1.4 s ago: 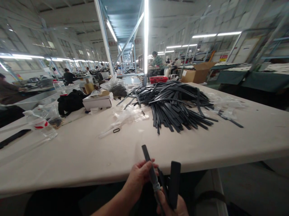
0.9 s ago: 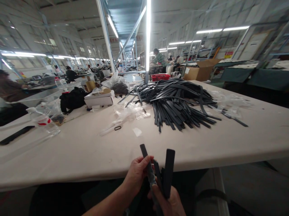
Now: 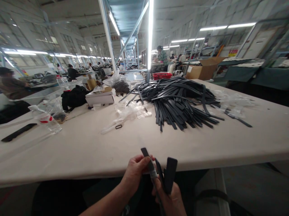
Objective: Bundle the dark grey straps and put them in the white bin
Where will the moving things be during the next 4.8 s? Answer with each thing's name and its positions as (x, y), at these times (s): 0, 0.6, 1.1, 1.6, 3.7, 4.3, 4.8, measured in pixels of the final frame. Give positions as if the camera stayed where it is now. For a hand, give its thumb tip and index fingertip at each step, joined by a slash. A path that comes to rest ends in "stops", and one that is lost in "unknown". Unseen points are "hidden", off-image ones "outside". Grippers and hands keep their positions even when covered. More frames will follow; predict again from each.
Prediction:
bundle of dark grey straps: (168, 180) (167, 181) (187, 168) (203, 166) (264, 198) (155, 161) (159, 158)
dark grey strap in clear sleeve: (152, 170) (151, 170) (156, 181) (185, 193) hidden hidden hidden
dark grey strap: hidden hidden hidden hidden hidden (142, 155) (148, 153)
left hand: (150, 158)/(152, 160) (148, 156)/(151, 156) (156, 162)/(159, 166) (193, 191)/(190, 196) (170, 193)/(171, 184) (145, 162)/(145, 168) (112, 131)/(112, 128)
right hand: (154, 176)/(155, 193) (154, 177)/(155, 194) (167, 166)/(163, 167) (191, 165)/(198, 179) (232, 197)/(225, 197) (148, 167)/(147, 185) unknown

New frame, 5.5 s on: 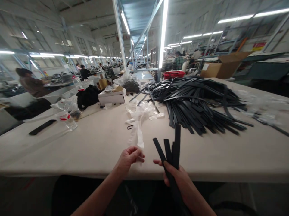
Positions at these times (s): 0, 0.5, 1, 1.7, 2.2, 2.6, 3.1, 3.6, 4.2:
bundle of dark grey straps: (172, 161) (159, 147) (180, 187) (178, 196) (183, 192) (189, 190) (195, 198) (191, 201) (188, 195)
clear plastic sleeve: (140, 137) (146, 151) (147, 142) (148, 143) (152, 145) (151, 146) (150, 145) (148, 147) (148, 148)
dark grey strap: (159, 151) (147, 141) (166, 173) (170, 177) (172, 178) (174, 177) (181, 181) (178, 184) (176, 179)
left hand: (142, 149)/(141, 154) (157, 166)/(157, 170) (157, 153)/(157, 158) (164, 157)/(163, 160) (162, 157)/(167, 165) (163, 157)/(166, 162) (166, 157)/(166, 158) (162, 153)/(162, 157) (165, 155)/(166, 160)
right hand: (164, 159)/(157, 162) (153, 151)/(151, 154) (176, 191)/(173, 205) (178, 202)/(179, 210) (181, 195)/(179, 207) (185, 196)/(181, 210) (187, 198)/(183, 209) (185, 202)/(181, 212) (183, 198)/(181, 206)

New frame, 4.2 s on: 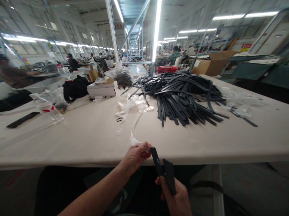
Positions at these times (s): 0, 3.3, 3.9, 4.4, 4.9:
bundle of dark grey straps: (166, 175) (198, 184) (166, 193) (191, 188) (219, 181)
clear plastic sleeve: (134, 137) (151, 132) (153, 138) (154, 137) hidden
dark grey strap: (157, 163) (157, 156) (156, 154) (154, 145) (156, 149)
left hand: (148, 142)/(150, 147) (164, 159)/(167, 165) (161, 163)/(169, 169) (155, 127)/(158, 131) (161, 143)/(165, 145)
right hand: (161, 177)/(159, 184) (182, 187)/(174, 184) (172, 192)/(166, 177) unknown

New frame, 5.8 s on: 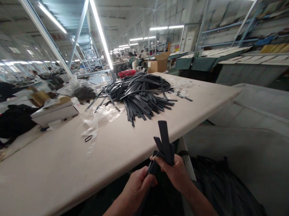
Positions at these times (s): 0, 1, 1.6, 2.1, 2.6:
bundle of dark grey straps: (166, 149) hidden hidden (178, 161) (122, 170)
left hand: (154, 174)/(156, 183) (149, 195)/(150, 192) (150, 198)/(151, 196) (145, 182)/(147, 176) (124, 170)/(128, 174)

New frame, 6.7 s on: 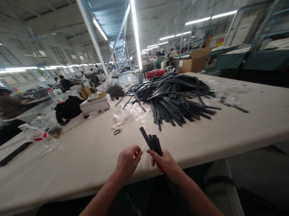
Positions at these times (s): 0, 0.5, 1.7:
bundle of dark grey straps: (155, 147) (154, 142) (171, 179)
clear plastic sleeve: (144, 149) (149, 150) (145, 138)
left hand: (140, 152)/(139, 155) (154, 161)/(152, 159) (148, 146)/(149, 149)
right hand: (150, 150)/(152, 160) (150, 149)/(152, 152) (170, 182)/(170, 193)

